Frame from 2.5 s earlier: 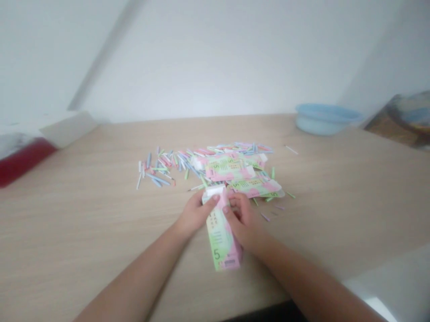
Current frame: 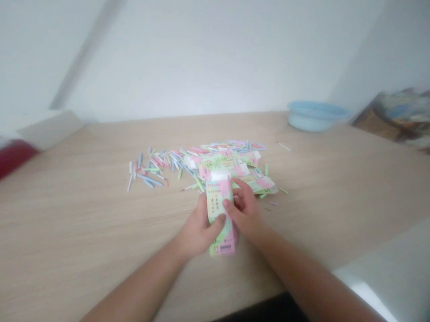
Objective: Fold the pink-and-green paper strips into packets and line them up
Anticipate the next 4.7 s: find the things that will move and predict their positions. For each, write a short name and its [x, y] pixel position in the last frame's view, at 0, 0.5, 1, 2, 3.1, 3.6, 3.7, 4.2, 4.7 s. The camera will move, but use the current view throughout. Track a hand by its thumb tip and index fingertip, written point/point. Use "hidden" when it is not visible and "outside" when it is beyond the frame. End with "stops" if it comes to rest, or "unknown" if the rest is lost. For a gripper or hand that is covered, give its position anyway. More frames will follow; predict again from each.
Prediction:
pink-and-green paper packet: [220, 215] [221, 228] [219, 250] [207, 254] [204, 255] stops
left hand: [224, 216]/[220, 192] [214, 212]/[211, 198] [207, 196]/[212, 194] [213, 207]/[230, 229] [215, 204]/[226, 228] [213, 201]/[228, 232] [212, 200]/[229, 231] [213, 202]/[229, 227] [213, 204]/[226, 231]
right hand: [225, 201]/[231, 181] [219, 214]/[223, 191] [220, 208]/[222, 211] [229, 203]/[223, 200] [222, 212]/[218, 211] [222, 209]/[221, 212] [220, 210]/[220, 214] [220, 219]/[216, 213] [223, 218]/[214, 212]

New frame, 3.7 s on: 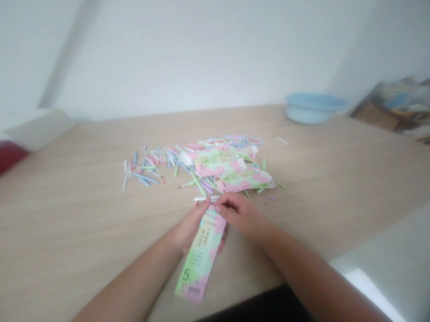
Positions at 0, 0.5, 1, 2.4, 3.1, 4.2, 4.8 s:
pink-and-green paper packet: [201, 252] [201, 251] [199, 254] [205, 246] [197, 216] [206, 198] [147, 225]
left hand: [209, 197]/[226, 226] [209, 199]/[227, 222] [209, 200]/[223, 226] [206, 201]/[216, 203] [183, 188]/[192, 183] [176, 181]/[183, 188] [152, 186]/[149, 198]
right hand: [217, 206]/[217, 210] [217, 215]/[212, 209] [220, 214]/[210, 209] [216, 212]/[210, 204] [212, 247]/[195, 221] [224, 192]/[217, 192] [211, 222]/[208, 217]

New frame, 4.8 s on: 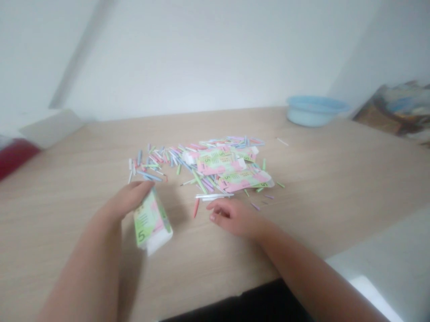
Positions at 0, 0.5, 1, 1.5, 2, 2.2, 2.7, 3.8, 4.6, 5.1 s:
pink-and-green paper packet: [150, 219] [130, 218] [109, 215] stops
pink-and-green paper packet: [245, 179] [245, 179] [241, 179] [241, 185] [236, 179] [260, 179] [216, 208] [207, 198] [212, 191] [198, 199]
left hand: [155, 182]/[152, 194] [141, 193]/[132, 188] [171, 190]/[171, 177] [190, 196]/[192, 188] [192, 193]/[192, 181] [204, 198]/[202, 178] [209, 208]/[229, 223] [206, 202]/[210, 206] [204, 202]/[203, 182] [186, 179]/[195, 177]
right hand: [211, 217]/[208, 213] [220, 202]/[221, 204] [243, 192]/[236, 178] [246, 193]/[238, 181] [237, 189]/[241, 170] [244, 186]/[241, 172] [225, 197]/[209, 196] [271, 218]/[279, 196] [229, 192]/[228, 185] [222, 219]/[213, 203]

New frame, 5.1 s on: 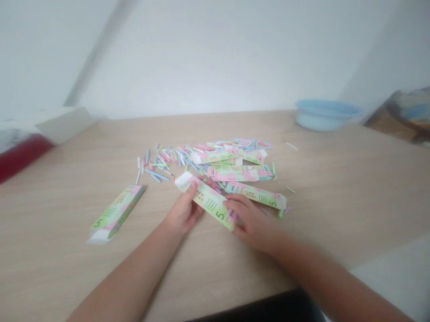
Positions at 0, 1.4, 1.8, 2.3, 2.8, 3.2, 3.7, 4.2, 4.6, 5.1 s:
left hand: [196, 180]/[205, 179] [206, 187]/[207, 180] [206, 185]/[218, 189] [207, 187]/[224, 199] [206, 187]/[230, 199] [209, 188]/[233, 193] [207, 186]/[230, 188] [203, 184]/[229, 188] [204, 185]/[225, 186] [206, 186]/[225, 186]
right hand: [231, 223]/[222, 206] [225, 231]/[224, 196] [227, 225]/[224, 219] [225, 223]/[221, 220] [223, 239]/[221, 230] [222, 231]/[216, 224] [228, 222]/[223, 222] [226, 225]/[222, 222] [228, 220]/[221, 214] [227, 220]/[221, 217]

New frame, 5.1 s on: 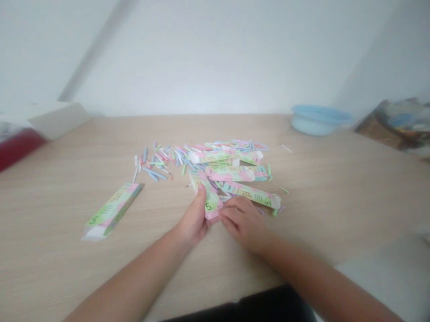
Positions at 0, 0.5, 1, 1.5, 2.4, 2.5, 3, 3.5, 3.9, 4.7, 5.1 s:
pink-and-green paper packet: [114, 210] [114, 210] [114, 210] [114, 210] [114, 210] [114, 210] [114, 210] [144, 211] [158, 215] [148, 219] [147, 222]
pink-and-green paper packet: [208, 195] [209, 194] [209, 192] [211, 184] [168, 200] [165, 209] [165, 212] [170, 210] [175, 199] [188, 208] [194, 206]
right hand: [223, 217]/[218, 215] [221, 219]/[219, 220] [222, 216]/[218, 212] [222, 219]/[217, 207] [233, 203]/[232, 193] [232, 204]/[231, 194] [230, 209]/[226, 197] [207, 245]/[194, 230] [182, 234]/[175, 215] [204, 227]/[195, 210] [205, 218]/[203, 207]

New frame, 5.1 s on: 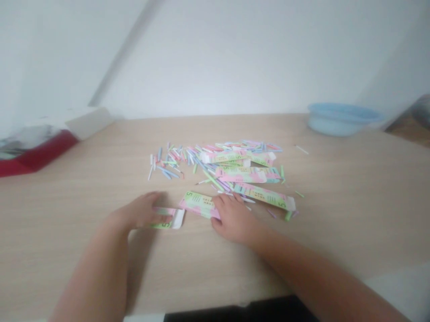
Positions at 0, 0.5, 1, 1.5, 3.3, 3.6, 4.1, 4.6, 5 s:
pink-and-green paper packet: [160, 217] [169, 195] [178, 193] [175, 192] [130, 214] stops
pink-and-green paper packet: [204, 205] [202, 207] [196, 211] [190, 209] hidden hidden hidden [150, 211] [150, 211]
pink-and-green paper packet: [266, 196] [266, 196] [266, 196] [266, 196] [266, 196] [266, 196] [266, 196] [258, 194] [256, 185]
left hand: [169, 218]/[162, 195] [167, 204]/[160, 191] [184, 201]/[173, 196] [180, 197]/[170, 190] [186, 203]/[179, 180] [192, 205]/[186, 182] [191, 208]/[186, 184] [193, 208]/[189, 185] [204, 206]/[200, 182]
right hand: [215, 218]/[213, 207] [218, 219]/[210, 200] [216, 217]/[209, 213] [211, 223]/[199, 212] [222, 225]/[216, 227] unknown

